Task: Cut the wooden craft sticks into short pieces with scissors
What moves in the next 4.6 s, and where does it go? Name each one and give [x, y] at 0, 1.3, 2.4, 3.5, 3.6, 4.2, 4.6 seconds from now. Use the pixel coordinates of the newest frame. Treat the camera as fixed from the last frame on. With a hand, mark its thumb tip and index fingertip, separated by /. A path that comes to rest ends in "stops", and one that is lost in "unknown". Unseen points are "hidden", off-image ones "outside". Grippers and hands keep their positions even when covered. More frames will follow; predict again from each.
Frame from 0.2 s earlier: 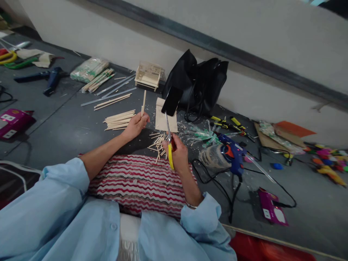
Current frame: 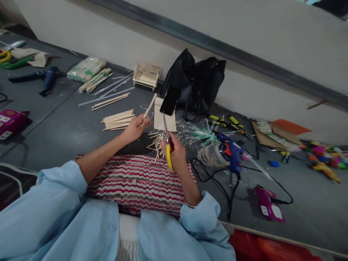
thin wooden craft stick: [148, 109] [165, 125] [163, 127] [158, 136] [158, 136] [144, 123] [148, 123]
left hand: [151, 118]/[149, 125] [155, 128]/[153, 130] [154, 129]/[152, 132] [151, 138]/[149, 139] [151, 139]/[150, 140] [146, 125]/[144, 127] [154, 125]/[149, 127]
right hand: [162, 141]/[164, 131] [166, 147]/[162, 137] [163, 150]/[161, 141] [166, 139]/[167, 134] [166, 140]/[167, 135] [167, 138]/[170, 134] [160, 142]/[164, 135]

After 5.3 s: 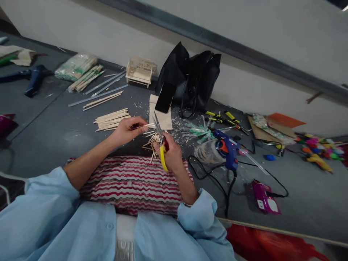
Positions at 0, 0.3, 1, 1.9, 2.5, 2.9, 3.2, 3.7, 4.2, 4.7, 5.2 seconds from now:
left hand: [150, 128]/[147, 129] [150, 128]/[147, 130] [149, 129]/[147, 130] [149, 129]/[147, 131] [149, 129]/[147, 130] [148, 129]/[146, 130] [149, 129]/[146, 131] [149, 127]/[146, 130] [123, 114]/[122, 119] [115, 105]/[117, 107] [100, 105]/[100, 105]

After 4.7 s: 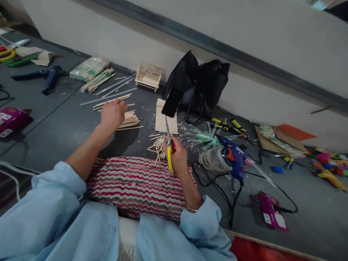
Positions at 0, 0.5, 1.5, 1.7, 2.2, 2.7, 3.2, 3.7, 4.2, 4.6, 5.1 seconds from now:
thin wooden craft stick: hidden [111, 102] [140, 111] [138, 110] [142, 110] [147, 109] [161, 128] [162, 130] [167, 127] stops
left hand: [124, 107]/[125, 109] [109, 106]/[108, 106] [145, 119]/[145, 119] [148, 114]/[147, 121] [152, 114]/[148, 122] [152, 117]/[147, 123] [154, 132]/[152, 135] [152, 133]/[151, 133] [154, 129]/[154, 131] stops
right hand: [162, 143]/[165, 138] [162, 143]/[165, 138] [160, 143]/[163, 137] [160, 143]/[163, 138] [160, 143]/[163, 137] [159, 145]/[163, 136] [158, 146]/[161, 134] [160, 147]/[160, 138] [164, 150]/[162, 140] stops

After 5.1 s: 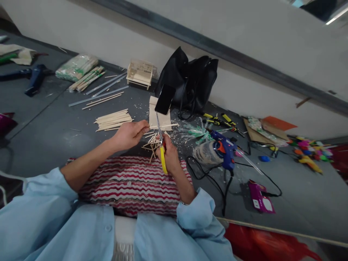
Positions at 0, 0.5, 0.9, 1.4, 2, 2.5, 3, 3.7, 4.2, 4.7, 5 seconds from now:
scissors with yellow and red handles: [161, 141] [160, 141] [158, 142] [159, 141] [180, 137] [172, 138] [170, 137] [160, 142] [160, 143] [177, 137] [180, 138]
thin wooden craft stick: [160, 127] [158, 128] [156, 129] [155, 121] [157, 132] [156, 137] [146, 127] [142, 131] [143, 132] [129, 119] hidden
left hand: [147, 128]/[147, 130] [148, 129]/[144, 134] [150, 131]/[142, 137] [147, 124]/[142, 128] [147, 133]/[144, 132] [150, 138]/[146, 138] [150, 127]/[146, 131] [150, 130]/[146, 136] [150, 132]/[144, 138] [132, 118]/[130, 119] [126, 113]/[124, 116]
right hand: [159, 149]/[156, 137] [156, 151]/[155, 139] [156, 153]/[153, 141] [156, 148]/[156, 134] [170, 136]/[173, 130] [164, 138]/[166, 133] [165, 137]/[167, 133] [154, 144]/[157, 134] [155, 145]/[155, 136] [169, 136]/[165, 131] [179, 135]/[167, 131]

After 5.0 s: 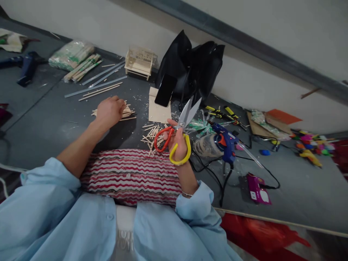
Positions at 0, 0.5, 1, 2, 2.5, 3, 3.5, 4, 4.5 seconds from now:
scissors with yellow and red handles: [180, 130] [178, 131] [175, 132] [176, 131] [175, 130] stops
thin wooden craft stick: hidden hidden hidden hidden [104, 91] [111, 88] [124, 83] [129, 99] [132, 102]
short wooden craft stick: hidden [129, 103] [156, 138] [130, 98] [129, 96] [128, 94] [127, 91] [128, 102] [131, 106]
left hand: [124, 105]/[123, 109] [128, 104]/[128, 108] [157, 137]/[163, 133] [134, 104]/[135, 101] [101, 92]/[98, 91] unknown

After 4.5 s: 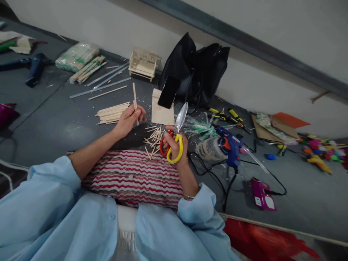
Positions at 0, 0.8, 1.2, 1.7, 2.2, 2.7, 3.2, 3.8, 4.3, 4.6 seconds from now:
scissors with yellow and red handles: [176, 133] [174, 136] [167, 137] [164, 137] stops
thin wooden craft stick: [135, 104] [145, 97] [157, 116] [162, 123] [162, 124] [164, 123] [163, 125] stops
left hand: [143, 109]/[144, 114] [147, 109]/[146, 115] [149, 124]/[149, 127] [146, 128]/[148, 129] [146, 128]/[148, 129] [153, 126]/[153, 125] [153, 127]/[151, 130] [152, 126]/[151, 128] [152, 127]/[151, 129] [151, 127]/[152, 127]
right hand: [165, 132]/[166, 127] [162, 135]/[166, 125] [157, 139]/[161, 126] [155, 140]/[159, 127] [157, 140]/[159, 129] [162, 142]/[160, 133] stops

